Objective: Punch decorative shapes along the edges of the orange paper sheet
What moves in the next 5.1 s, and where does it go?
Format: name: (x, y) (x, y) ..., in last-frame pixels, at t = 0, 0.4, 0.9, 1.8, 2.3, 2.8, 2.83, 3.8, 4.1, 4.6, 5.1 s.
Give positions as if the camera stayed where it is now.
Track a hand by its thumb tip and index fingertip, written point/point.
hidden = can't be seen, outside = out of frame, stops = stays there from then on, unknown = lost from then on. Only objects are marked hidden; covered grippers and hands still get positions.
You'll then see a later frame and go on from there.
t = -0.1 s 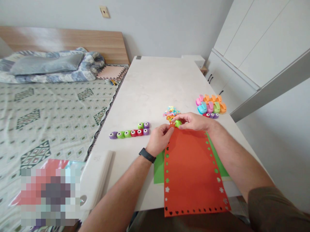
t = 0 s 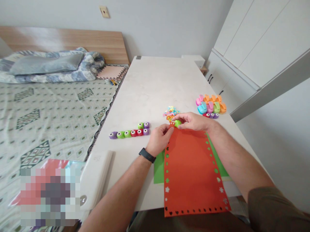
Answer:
small green craft punch: (178, 124) (177, 123) (177, 123) (178, 123) (178, 123) (177, 125) (177, 125) (176, 126) (176, 124) (179, 118) (179, 116)
left hand: (175, 128)/(174, 132) (175, 128)/(174, 132) (175, 128)/(174, 132) (175, 128)/(174, 132) (175, 128)/(175, 131) (181, 130)/(174, 133) (181, 130)/(174, 133) (180, 130)/(171, 134) (180, 131)/(173, 134) (173, 127)/(170, 135) (174, 129)/(170, 136)
right hand: (178, 128)/(171, 122) (178, 127)/(171, 122) (178, 128)/(172, 123) (179, 129)/(173, 124) (178, 128)/(174, 125) (179, 129)/(173, 126) (179, 129)/(173, 126) (178, 129)/(172, 127) (178, 129)/(172, 126) (178, 122)/(174, 118) (179, 112)/(177, 117)

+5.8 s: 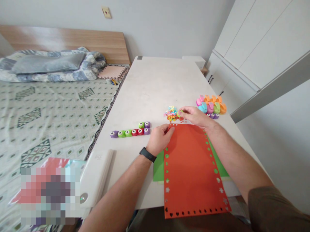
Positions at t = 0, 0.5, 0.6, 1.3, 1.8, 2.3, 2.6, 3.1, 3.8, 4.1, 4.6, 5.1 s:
small green craft punch: (181, 113) (181, 111) (180, 111) (184, 107) (227, 114) (221, 117) stops
small green craft punch: (141, 125) (141, 125) (141, 125) (141, 125) (141, 125) (141, 125) (141, 125) (141, 125) (141, 125) (141, 125) (140, 125) (142, 114)
orange paper sheet: (192, 166) (191, 167) (191, 167) (191, 167) (191, 169) (192, 169) (192, 169) (192, 169) (191, 170) (191, 171) (189, 175) (187, 174)
left hand: (174, 128)/(172, 135) (174, 128)/(170, 136) (174, 128)/(170, 135) (174, 129)/(170, 136) (174, 129)/(169, 137) (174, 129)/(169, 137) (174, 129)/(170, 137) (174, 129)/(168, 137) (174, 130)/(169, 138) (174, 130)/(169, 138) (169, 132)/(174, 125) (171, 130)/(170, 137)
right hand: (178, 113)/(177, 114) (179, 110)/(179, 113) (178, 111)/(179, 113) (182, 109)/(182, 106) (224, 116)/(226, 110) (222, 119)/(223, 114) (221, 117)/(223, 115) (221, 118)/(223, 114) (224, 113)/(228, 108) (197, 111)/(198, 105) (141, 125)/(140, 122) (143, 116)/(144, 113)

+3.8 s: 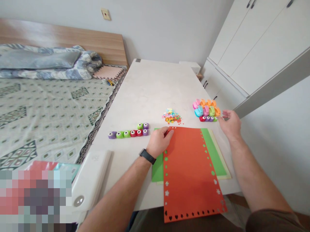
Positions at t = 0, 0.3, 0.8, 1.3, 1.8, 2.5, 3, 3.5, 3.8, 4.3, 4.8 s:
small green craft punch: (140, 127) (140, 127) (139, 126) (142, 115) (183, 119) (179, 122) stops
orange paper sheet: (190, 169) (190, 170) (188, 174) (186, 174) (187, 168) (188, 165) stops
left hand: (173, 131)/(168, 139) (173, 131)/(168, 139) (169, 133)/(173, 126) (170, 131)/(169, 137) stops
right hand: (218, 116)/(222, 111) (195, 113)/(196, 107) (140, 126)/(139, 123) (143, 117)/(145, 114) (184, 123)/(182, 115) (182, 126)/(177, 119) stops

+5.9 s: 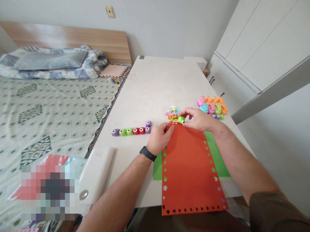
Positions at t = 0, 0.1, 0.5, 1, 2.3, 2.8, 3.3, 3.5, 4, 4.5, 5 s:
right hand: (184, 124)/(179, 117) (184, 124)/(179, 117) (185, 124)/(179, 117) (185, 124)/(179, 118) (181, 127)/(176, 120) (181, 128)/(176, 121) (181, 127)/(176, 122) (180, 126)/(177, 122) (181, 129)/(174, 122) stops

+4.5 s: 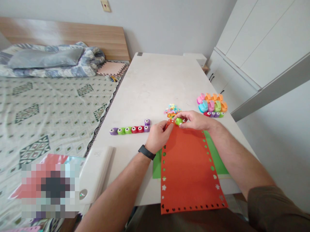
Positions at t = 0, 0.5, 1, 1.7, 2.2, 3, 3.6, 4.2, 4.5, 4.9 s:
left hand: (174, 124)/(172, 131) (174, 125)/(172, 131) (174, 125)/(173, 131) (180, 127)/(174, 130) (181, 129)/(175, 128) (180, 129)/(174, 127) (181, 131)/(176, 124) (180, 130)/(176, 124) (181, 130)/(175, 123) (176, 126)/(173, 132)

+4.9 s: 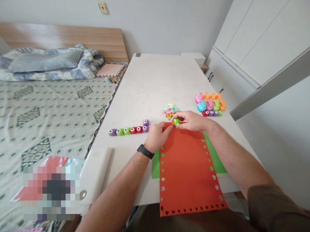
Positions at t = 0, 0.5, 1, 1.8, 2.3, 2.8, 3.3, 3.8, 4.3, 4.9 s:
small green craft punch: (176, 122) (179, 114) (179, 111) (179, 109) (205, 108) (225, 115) (225, 113) (223, 113) stops
right hand: (178, 128)/(172, 123) (178, 119)/(175, 115) (179, 107)/(177, 114) (178, 107)/(178, 110) (204, 111)/(206, 104) (225, 117)/(226, 112) (225, 116)/(226, 111) (223, 115)/(224, 111) (220, 116)/(223, 111) (220, 116)/(224, 110)

